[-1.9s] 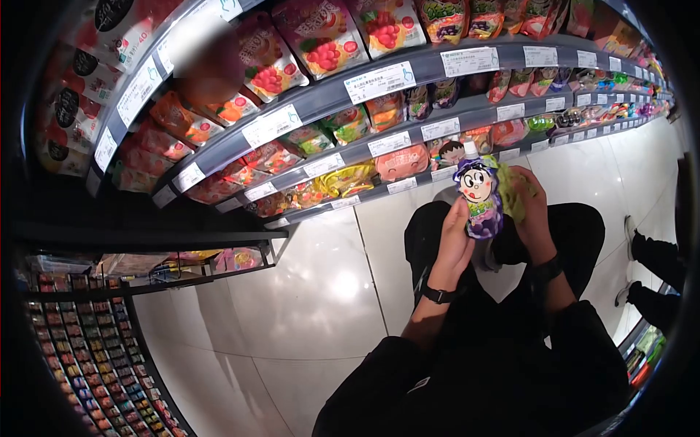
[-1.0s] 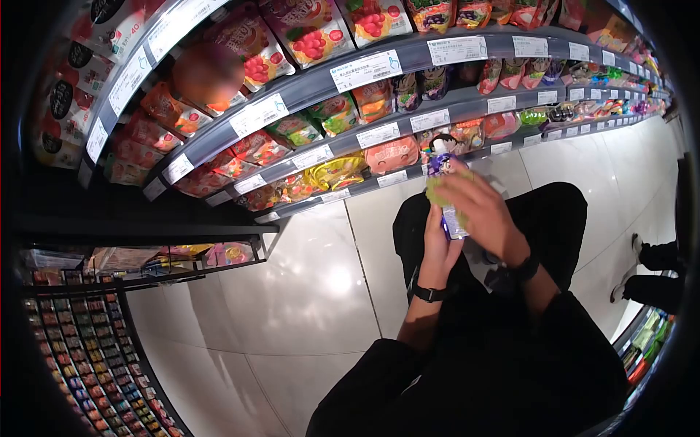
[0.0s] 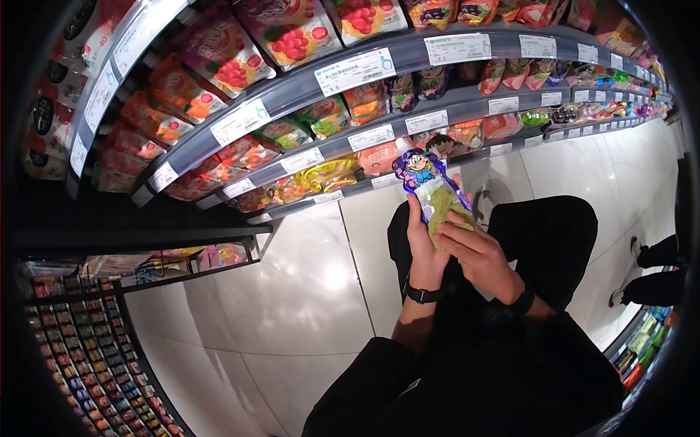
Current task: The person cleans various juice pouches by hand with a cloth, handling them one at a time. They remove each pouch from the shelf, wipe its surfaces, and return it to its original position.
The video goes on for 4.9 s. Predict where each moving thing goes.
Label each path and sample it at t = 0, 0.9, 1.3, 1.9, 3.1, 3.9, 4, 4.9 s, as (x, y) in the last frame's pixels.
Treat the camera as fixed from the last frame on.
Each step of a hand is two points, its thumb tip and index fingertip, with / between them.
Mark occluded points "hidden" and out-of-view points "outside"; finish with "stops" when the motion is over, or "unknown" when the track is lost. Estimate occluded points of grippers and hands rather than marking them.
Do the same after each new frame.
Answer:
green cloth: (447, 212) (521, 133) (526, 104) (533, 95) (526, 75) (539, 91) (546, 111) (441, 207)
purple cartoon juice pouch: (431, 188) (486, 135) (463, 95) (456, 91) hidden hidden (461, 81) (461, 81)
red cartoon juice pouch: (491, 76) (491, 76) (491, 76) (491, 76) hidden (506, 91) (507, 112) (453, 230)
left hand: (413, 196)/(446, 174) (488, 140)/(470, 116) (470, 87)/(451, 79) (467, 78)/(462, 70) (495, 82)/(487, 74) (506, 96)/(496, 82) (518, 129)/(501, 96) (431, 231)/(458, 220)
right hand: (462, 243)/(446, 234) (508, 124)/(512, 114) (522, 89)/(522, 82) (531, 77)/(529, 76) (517, 64)/(516, 57) (534, 79)/(531, 71) (537, 95)/(535, 88) (459, 249)/(445, 230)

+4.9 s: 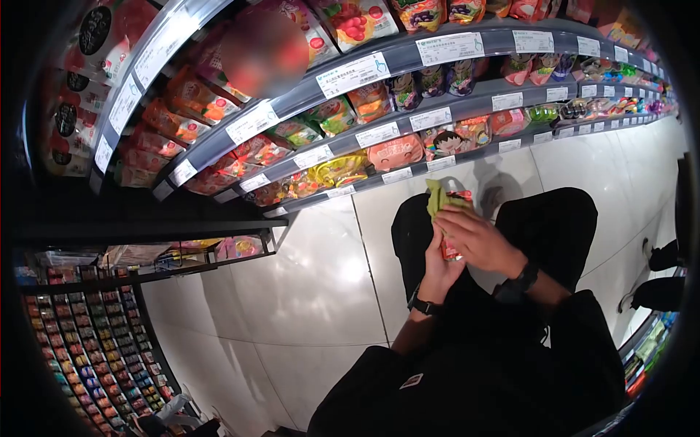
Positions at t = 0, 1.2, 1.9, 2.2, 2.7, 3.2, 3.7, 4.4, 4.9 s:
green cloth: (441, 201) (478, 220) (441, 201) (452, 217) (468, 205) (519, 191) (528, 94) (547, 77) (548, 83)
red cartoon juice pouch: (456, 224) (459, 225) (454, 234) (446, 233) (453, 223) (490, 183) (501, 86) (494, 94) (489, 84)
pink cartoon juice pouch: (516, 69) (516, 69) (516, 69) (516, 69) (516, 69) (516, 69) hidden hidden (545, 77)
left hand: (434, 224)/(461, 214) (454, 225)/(454, 207) (436, 224)/(465, 213) (432, 223)/(461, 211) (436, 217)/(467, 203) (499, 191)/(478, 153) (501, 91)/(486, 77) (488, 84)/(472, 71) (514, 88)/(500, 73)
right hand: (457, 241)/(444, 223) (490, 221)/(483, 206) (458, 219)/(445, 204) (459, 246)/(448, 234) (473, 234)/(465, 217) (505, 180)/(514, 170) (521, 75)/(522, 72) (543, 62)/(546, 56) (554, 74)/(552, 63)

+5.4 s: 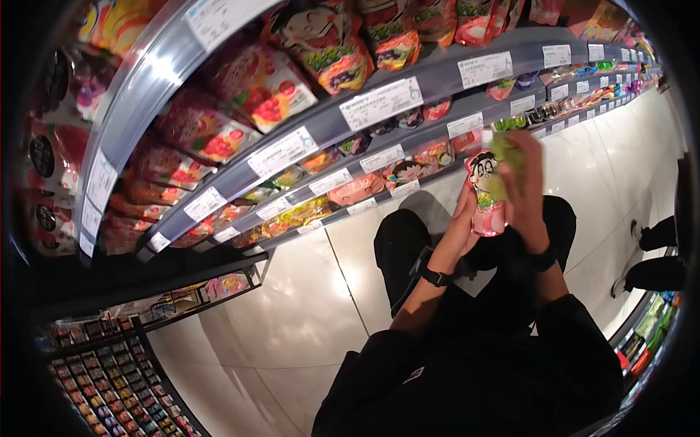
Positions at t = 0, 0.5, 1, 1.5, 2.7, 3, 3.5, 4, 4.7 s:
green cloth: (504, 166) (430, 212) (413, 268) (432, 263) (414, 245) (434, 251) (466, 257) (496, 257) (516, 101)
pink cartoon juice pouch: (486, 190) (444, 253) (415, 238) (410, 244) (410, 252) (423, 253) (449, 280) (467, 241) (483, 107)
left hand: (477, 191)/(487, 172) (429, 231)/(446, 217) (403, 247)/(428, 230) (395, 243)/(416, 230) (399, 251)/(424, 233) (409, 251)/(428, 232) (452, 292)/(462, 262) (470, 260)/(482, 236) (472, 107)/(465, 101)
right hand: (508, 163)/(514, 136) (447, 248)/(429, 232) (434, 301)/(420, 292) (453, 270)/(438, 252) (430, 276)/(419, 260) (444, 261)/(435, 241) (482, 259)/(476, 236) (484, 254)/(493, 237) (508, 84)/(511, 78)

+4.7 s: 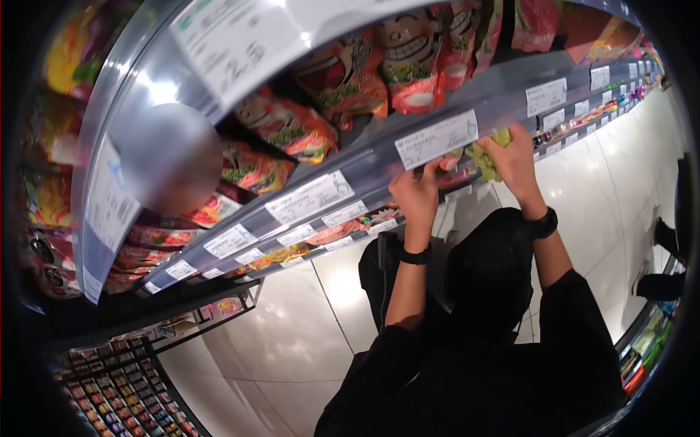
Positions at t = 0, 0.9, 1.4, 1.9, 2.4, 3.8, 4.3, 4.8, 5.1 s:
green cloth: (488, 156) (509, 153) (531, 192) (428, 272) (435, 301) (466, 316) (517, 181) (506, 147) (507, 148)
pink cartoon juice pouch: (450, 162) hidden hidden (436, 144) stops
pink cartoon juice pouch: hidden hidden (508, 165) (439, 257) (408, 310) (431, 312) (490, 158) hidden hidden
left hand: (437, 161)/(430, 153) (437, 153)/(432, 144) (496, 200)/(473, 147) (430, 279)/(440, 253) (397, 303)/(421, 290) (448, 312)/(429, 284) (492, 162)/(477, 147) (479, 132)/(474, 125) (475, 138)/(470, 133)
right hand: (479, 136)/(485, 126) (505, 125)/(507, 118) (543, 158)/(535, 147) (434, 293)/(433, 272) (442, 307)/(440, 282) (450, 312)/(466, 296) (514, 160)/(516, 153) (511, 113)/(508, 111) (509, 120)/(508, 111)

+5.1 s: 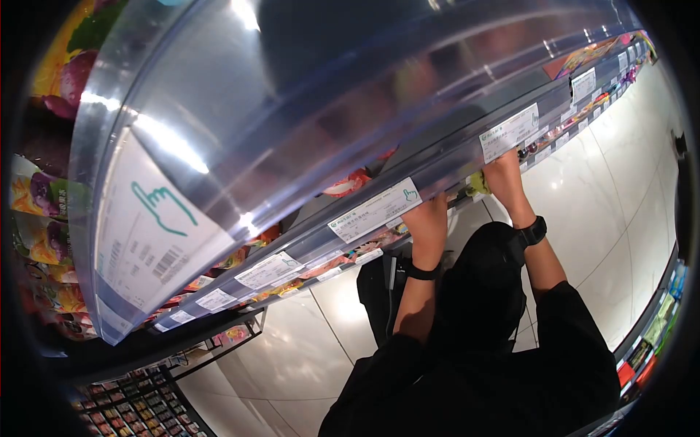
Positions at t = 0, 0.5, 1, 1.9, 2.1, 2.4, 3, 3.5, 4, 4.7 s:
green cloth: (477, 182) (509, 162) (528, 173) (340, 353) (327, 365) (335, 375) (335, 376) (345, 378) (401, 348) (329, 385)
green and purple grape juice pouch: hidden hidden (519, 154) (375, 348) (364, 350) (341, 350) (330, 357) (329, 355) (350, 362) (362, 366)
left hand: (440, 176)/(433, 173) (440, 176)/(431, 172) (468, 189)/(457, 180) (348, 344)/(384, 329) (336, 351)/(367, 334) (316, 353)/(347, 338) (308, 356)/(337, 346) (307, 355)/(334, 341) (323, 356)/(350, 344) (336, 357)/(359, 338)
right hand: (478, 150)/(476, 140) (515, 127)/(521, 112) (539, 143)/(542, 144) (354, 372)/(343, 360) (348, 389)/(333, 376) (349, 395)/(333, 389) (348, 400)/(331, 396) (358, 399)/(346, 395) (396, 337)/(390, 320) (336, 397)/(328, 386)

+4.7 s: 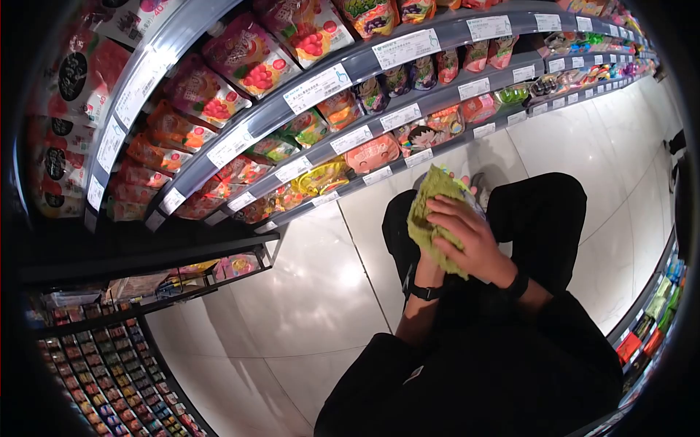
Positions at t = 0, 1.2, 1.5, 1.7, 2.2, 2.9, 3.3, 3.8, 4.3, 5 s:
green cloth: (435, 216) (454, 200) (507, 219) (514, 179) (583, 123) (557, 65) (554, 72) (563, 101) (501, 190) (478, 245)
green and purple grape juice pouch: (459, 208) (429, 203) (459, 177) (493, 150) (554, 78) hidden hidden hidden (526, 47) (526, 47)
left hand: (426, 204)/(449, 181) (402, 197)/(425, 175) (424, 170)/(460, 146) (470, 145)/(484, 132) (543, 84)/(522, 68) (519, 47)/(517, 50) (520, 55)/(519, 50) (525, 79)/(520, 65) (535, 400)/(538, 409) (380, 79)/(359, 61)
right hand: (440, 241)/(437, 215) (470, 205)/(463, 183) (519, 221)/(511, 200) (512, 195)/(513, 162) (574, 106)/(574, 101) (554, 51)/(556, 44) (554, 55)/(556, 45) (568, 84)/(568, 77) (520, 192)/(498, 159) (479, 238)/(471, 216)

